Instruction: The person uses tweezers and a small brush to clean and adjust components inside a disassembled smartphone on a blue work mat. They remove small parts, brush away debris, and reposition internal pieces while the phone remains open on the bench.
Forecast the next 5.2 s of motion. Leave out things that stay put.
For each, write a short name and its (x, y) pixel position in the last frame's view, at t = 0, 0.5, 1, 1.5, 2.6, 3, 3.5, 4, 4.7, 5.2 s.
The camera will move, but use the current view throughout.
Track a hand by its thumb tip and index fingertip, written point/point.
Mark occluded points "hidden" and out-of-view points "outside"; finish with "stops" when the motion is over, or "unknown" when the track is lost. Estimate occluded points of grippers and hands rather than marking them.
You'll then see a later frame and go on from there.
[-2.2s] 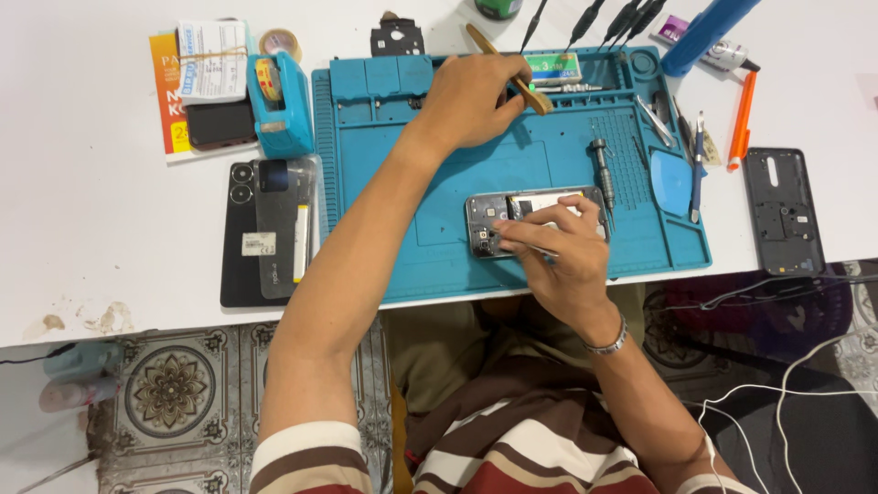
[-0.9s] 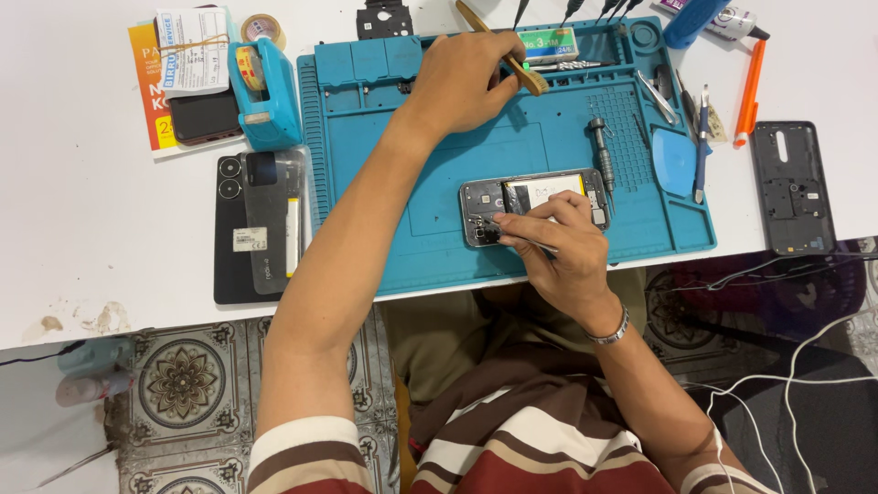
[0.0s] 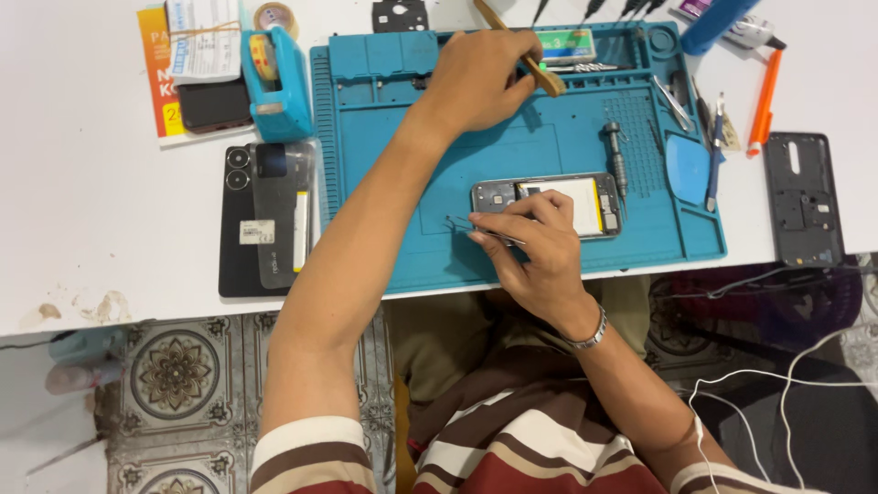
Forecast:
metal tweezers: (488, 233) (493, 227) (494, 226) (493, 227) (495, 232) (684, 233) (650, 265) (650, 249) (642, 245) (640, 246)
left hand: (532, 78)/(534, 57) (533, 78)/(534, 56) (532, 77)/(534, 55) (533, 76)/(535, 56) (533, 79)/(533, 58) (528, 80)/(534, 60) (515, 88)/(524, 64) stops
right hand: (474, 235)/(475, 217) (479, 232)/(482, 216) (481, 231)/(484, 216) (480, 232)/(481, 215) (482, 238)/(481, 225) (655, 214)/(658, 208) (629, 258)/(641, 254) (632, 241)/(638, 234) (625, 237)/(630, 231) (624, 238)/(631, 234)

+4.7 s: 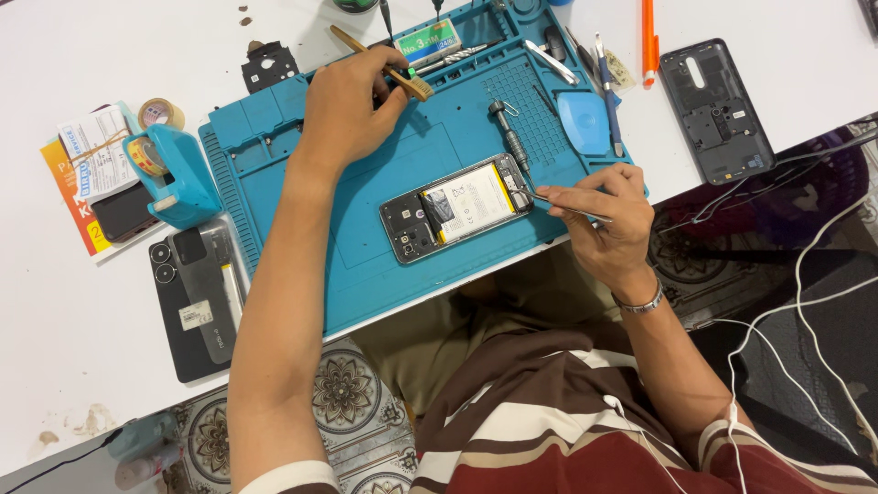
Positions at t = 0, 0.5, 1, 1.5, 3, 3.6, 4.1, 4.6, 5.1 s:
metal tweezers: (567, 207) (565, 208) (566, 209) (569, 207) (582, 195) (572, 145) stops
right hand: (550, 203)/(550, 198) (550, 204)/(552, 200) (554, 204)/(552, 201) (550, 204)/(552, 198) (564, 188)/(569, 188) (562, 138)/(559, 134) (551, 140)/(558, 122) stops

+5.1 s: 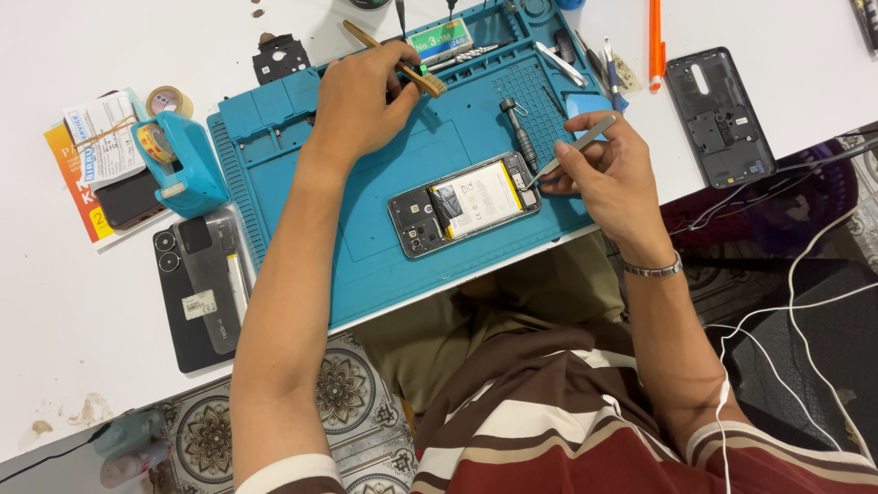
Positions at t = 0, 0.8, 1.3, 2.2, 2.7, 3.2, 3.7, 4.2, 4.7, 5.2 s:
metal tweezers: (572, 150) (577, 156) (579, 158) (413, 221) (411, 197) (414, 197) (508, 205) (510, 207) (517, 203) (601, 182)
left hand: (414, 87)/(415, 63) (412, 88)/(415, 63) (415, 88)/(416, 64) (430, 79)/(423, 59) (432, 79)/(425, 60) (431, 80)/(426, 59) (429, 80)/(424, 59) (427, 83)/(420, 64) (425, 82)/(420, 63) (420, 86)/(418, 64)
right hand: (561, 145)/(567, 128) (564, 156)/(574, 138) (569, 156)/(579, 136) (407, 232)/(399, 220) (404, 211)/(405, 212) (405, 211)/(407, 210) (495, 205)/(492, 199) (496, 207)/(498, 204) (505, 204)/(507, 202) (585, 181)/(586, 180)

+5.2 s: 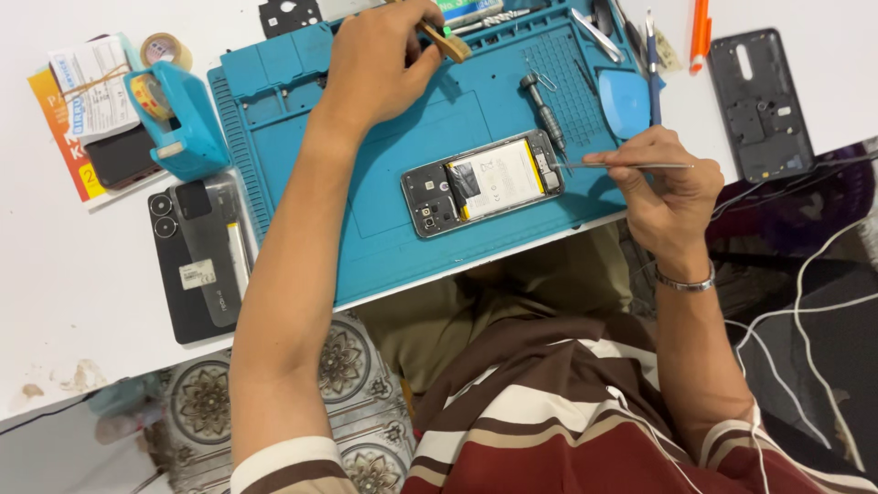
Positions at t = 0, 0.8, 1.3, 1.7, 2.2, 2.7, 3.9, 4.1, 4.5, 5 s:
metal tweezers: (627, 166) (613, 201) (611, 202) (616, 200) (616, 192) (605, 193) (596, 205) (583, 215) (579, 191) (606, 72)
right hand: (610, 164)/(611, 162) (591, 200)/(593, 193) (590, 200)/(592, 194) (594, 201)/(594, 192) (595, 194)/(598, 186) (585, 190)/(591, 189) (576, 202)/(580, 205) (583, 211)/(569, 210) (558, 198)/(578, 189) (590, 83)/(626, 78)

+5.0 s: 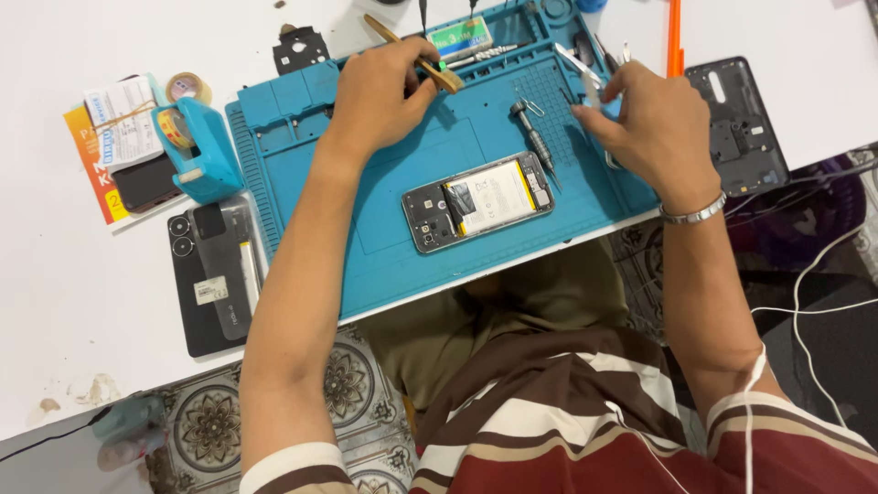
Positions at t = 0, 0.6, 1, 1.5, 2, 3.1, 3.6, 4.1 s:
metal tweezers: (593, 99) (587, 104) (583, 108) (578, 114) stops
gray precision screwdriver: (535, 139) (535, 139) (564, 125) (561, 124) (560, 127) (562, 123) (558, 126) (559, 130)
right hand: (578, 109)/(611, 104) (532, 121)/(550, 108) (561, 125)/(581, 84) (544, 134)/(583, 91) (542, 136)/(582, 95) (537, 135)/(569, 91) (551, 129)/(574, 91) (558, 134)/(579, 97)

